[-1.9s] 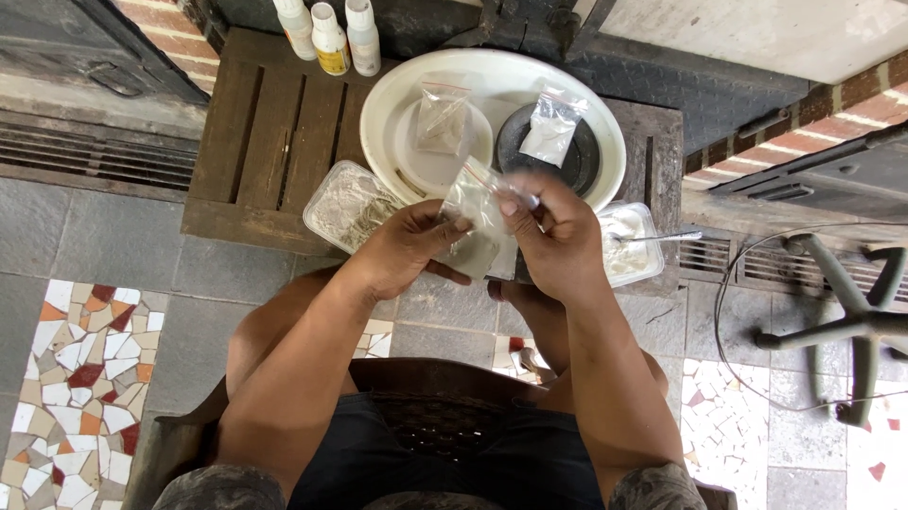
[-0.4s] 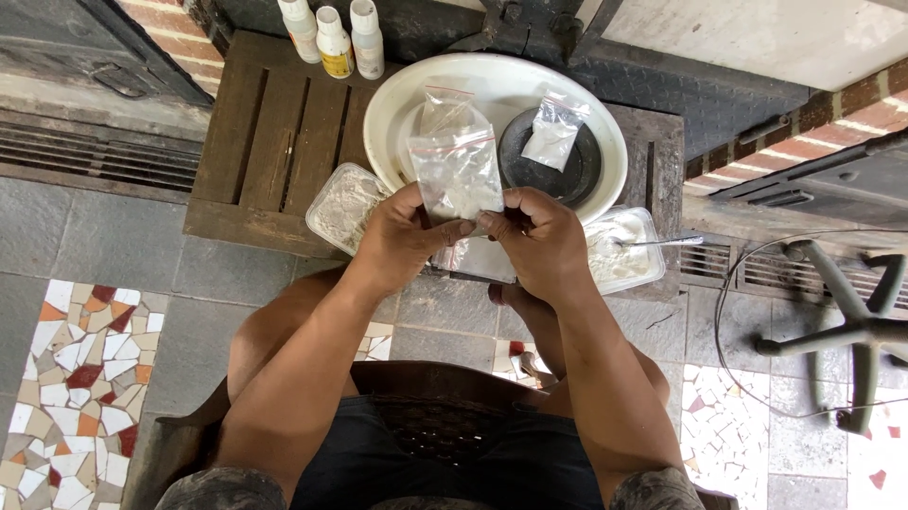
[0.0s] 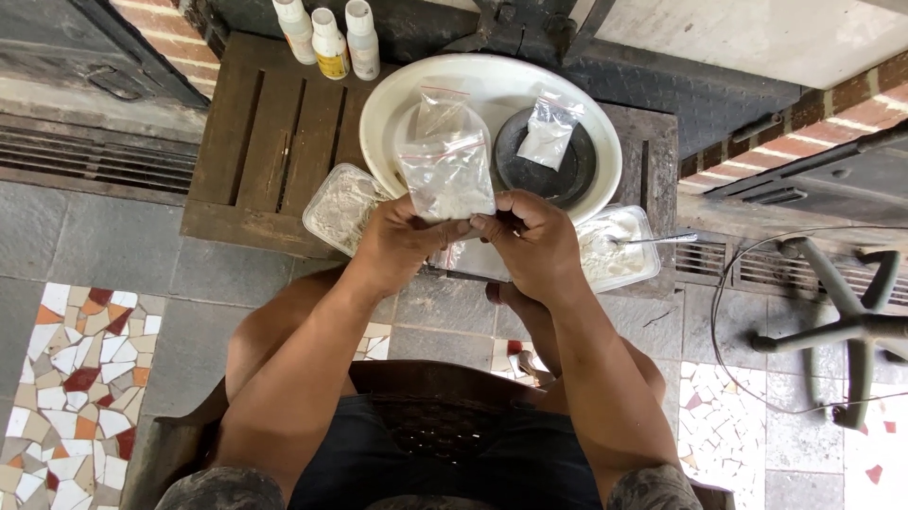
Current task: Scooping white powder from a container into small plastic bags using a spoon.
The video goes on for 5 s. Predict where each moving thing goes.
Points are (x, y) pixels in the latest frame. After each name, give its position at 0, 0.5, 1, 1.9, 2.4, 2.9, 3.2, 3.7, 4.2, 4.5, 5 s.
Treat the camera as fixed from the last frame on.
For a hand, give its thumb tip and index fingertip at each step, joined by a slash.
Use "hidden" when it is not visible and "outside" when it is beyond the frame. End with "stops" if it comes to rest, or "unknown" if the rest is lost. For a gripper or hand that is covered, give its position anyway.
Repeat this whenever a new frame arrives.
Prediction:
small clear zip bag of powder: (448, 180) (449, 184) (452, 191) (477, 196) (469, 194) (481, 181) (478, 185) (457, 197) (458, 200) (449, 202) (446, 208)
left hand: (477, 223)/(476, 208) (452, 205)/(452, 212) (440, 195)/(444, 211) (454, 232)/(450, 209) (430, 192)/(431, 184) (427, 200)/(449, 182) (448, 203)/(463, 174) (427, 187)/(450, 178) (435, 197)/(448, 185) (410, 182)/(424, 178) (417, 186)/(426, 184)
right hand: (480, 218)/(486, 214) (479, 214)/(487, 211) (486, 207)/(491, 203) (484, 195)/(490, 195) (496, 196)/(511, 189) (526, 188)/(547, 167) (531, 186)/(549, 164) (508, 190)/(515, 173) (505, 193)/(516, 190) (497, 201)/(490, 191) (491, 212)/(491, 204)

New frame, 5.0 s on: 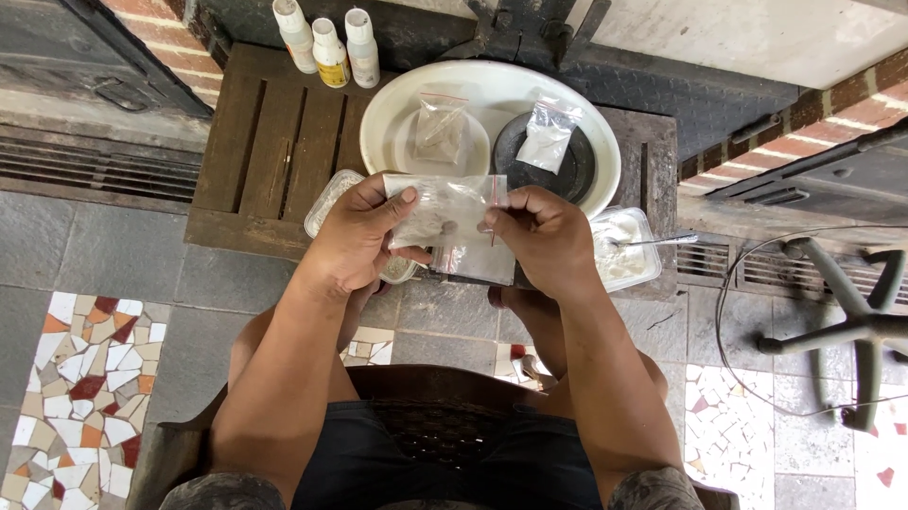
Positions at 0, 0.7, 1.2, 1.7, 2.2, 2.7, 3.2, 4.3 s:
small clear zip bag of powder: (444, 211) (438, 214) (432, 217) (434, 217) (433, 212) (428, 212) (403, 187) (363, 157)
white plastic spoon: (410, 259) (410, 259) (410, 259) (410, 259) (410, 259) (410, 259) (410, 259) (369, 220)
left hand: (415, 189)/(424, 187) (408, 186)/(418, 190) (408, 186)/(416, 192) (423, 193)/(423, 194) (418, 186)/(416, 194) (414, 184)/(412, 193) (376, 163)/(377, 168) (335, 140)/(340, 147)
right hand: (489, 214)/(489, 206) (471, 257)/(461, 223) (463, 261)/(454, 222) (465, 255)/(449, 220) (461, 248)/(452, 220) (460, 249)/(460, 220) (472, 231)/(471, 224) (397, 237)/(399, 231)

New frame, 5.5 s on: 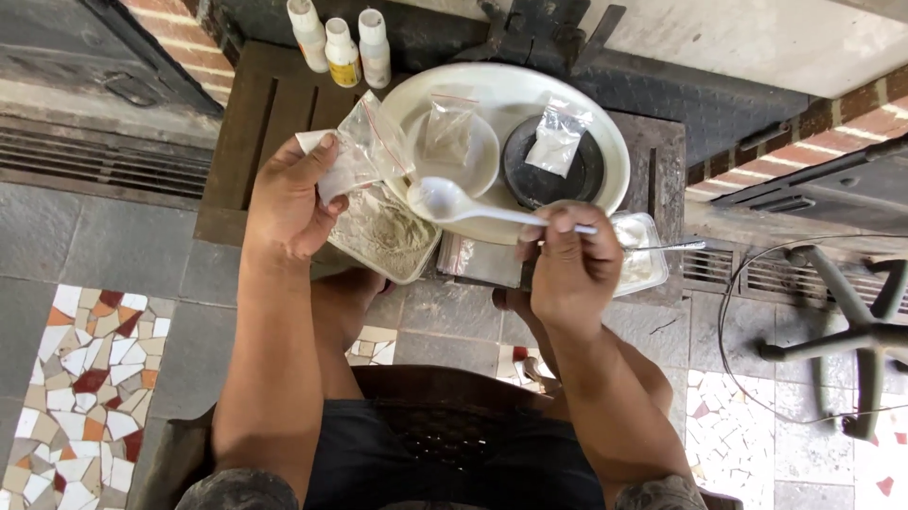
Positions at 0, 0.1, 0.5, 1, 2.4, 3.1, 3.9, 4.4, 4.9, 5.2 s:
small clear zip bag of powder: (357, 152) (363, 158) (398, 183) (398, 183) (422, 189) (435, 180) (438, 187) (421, 174) (369, 134) (427, 159)
white plastic spoon: (485, 211) (509, 200) (526, 191) (523, 186) (490, 188) (501, 194) (503, 191) (513, 191) (401, 242) (441, 261)
left hand: (331, 136)/(333, 142) (338, 143)/(341, 148) (379, 161)/(381, 166) (380, 160)/(382, 165) (379, 152)/(401, 167) (376, 158)/(413, 157) (381, 162)/(418, 159) (364, 158)/(402, 157) (298, 128)/(350, 129) (362, 143)/(389, 137)
right hand: (567, 219)/(550, 224) (588, 216)/(570, 219) (593, 203)/(575, 203) (587, 202)/(570, 204) (543, 210)/(524, 209) (550, 205)/(533, 200) (548, 208)/(527, 205) (574, 214)/(554, 202) (419, 259)/(412, 264) (460, 239)/(492, 247)

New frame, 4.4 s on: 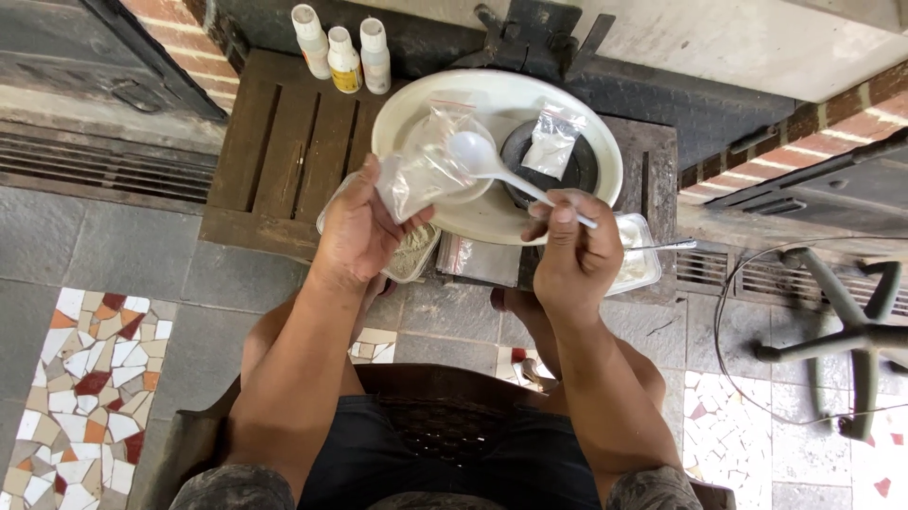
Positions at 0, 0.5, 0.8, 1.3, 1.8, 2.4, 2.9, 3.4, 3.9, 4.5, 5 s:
small clear zip bag of powder: (423, 171) (372, 132) (429, 156) (470, 191) (488, 209) (469, 183) (461, 186) (461, 179) (460, 179) (461, 183) (473, 176)
white plastic spoon: (511, 176) (402, 237) (434, 258) stops
left hand: (367, 156)/(405, 155) (304, 126)/(354, 127) (366, 140)/(392, 135) (444, 185)/(448, 177) (473, 235)/(467, 210) (475, 220)/(468, 200) (477, 221)/(469, 208) (474, 229)/(468, 203) (478, 239)/(471, 214) (479, 236)/(481, 219) (463, 221)/(464, 217)
right hand: (572, 210)/(553, 198) (420, 256)/(413, 260) (461, 235)/(492, 244) (512, 200)/(518, 192) (526, 188)/(522, 191) (497, 203)/(499, 192) (486, 221)/(493, 219) (479, 225)/(489, 214) (478, 224)/(499, 220) (485, 216)/(495, 210) (488, 212)/(499, 207)

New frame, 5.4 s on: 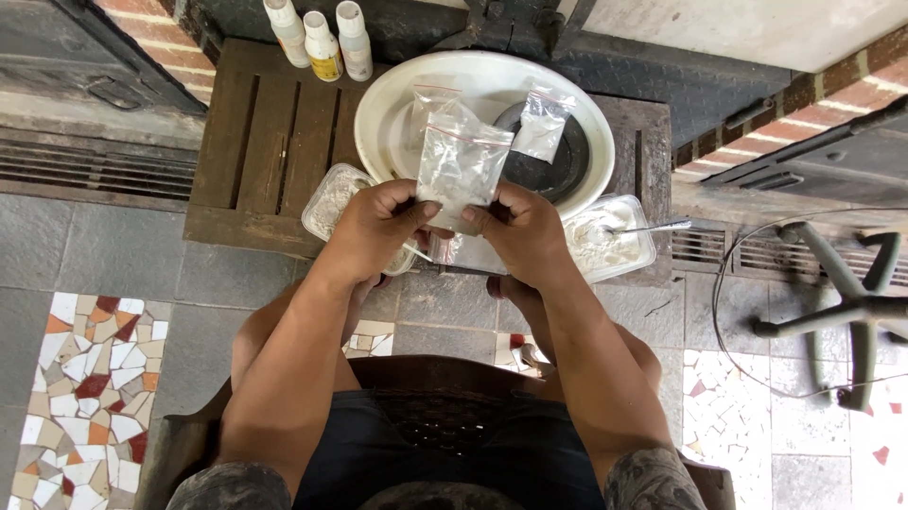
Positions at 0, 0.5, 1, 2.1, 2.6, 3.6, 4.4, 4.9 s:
small clear zip bag of powder: (461, 171) (455, 164) (426, 168) (426, 191) (424, 196) (391, 178) (349, 152) (344, 149)
white plastic spoon: (416, 251) (416, 251) (416, 251) (416, 251) (416, 251) (416, 251) (381, 226) (372, 212)
left hand: (436, 206)/(444, 199) (418, 174)/(432, 163) (374, 151)/(406, 149) (386, 164)/(401, 171) (385, 166)/(400, 175) (346, 150)/(367, 153) (295, 130)/(317, 142) (296, 129)/(319, 137)
right hand: (466, 204)/(472, 202) (451, 205)/(460, 209) (484, 179)/(494, 162) (458, 224)/(452, 189) (455, 238)/(445, 199) (472, 232)/(478, 182) (399, 248)/(401, 245) (383, 234)/(385, 232)

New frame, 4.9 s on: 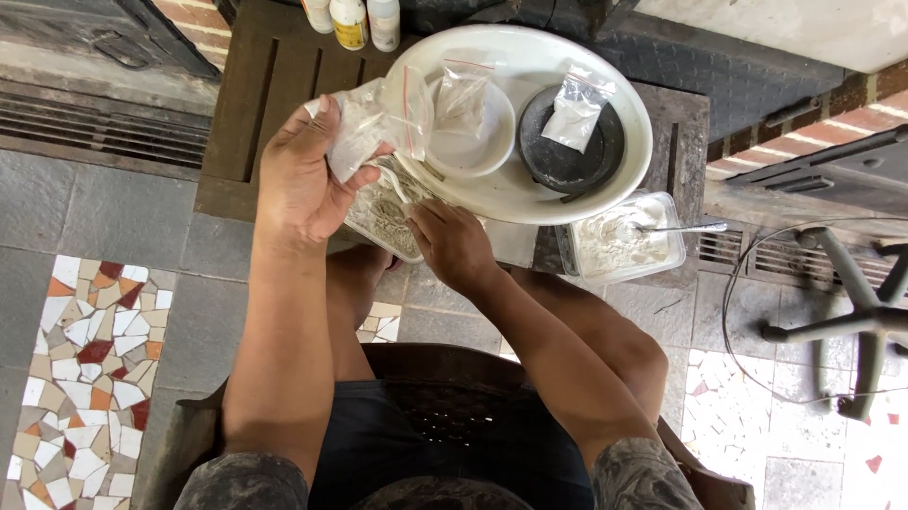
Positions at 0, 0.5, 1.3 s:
small clear zip bag of powder: (375, 125) (377, 124) (356, 111)
white plastic spoon: (402, 195) (407, 196) (490, 192)
right hand: (405, 218)/(406, 215) (419, 212)/(418, 198) (557, 203)/(548, 205)

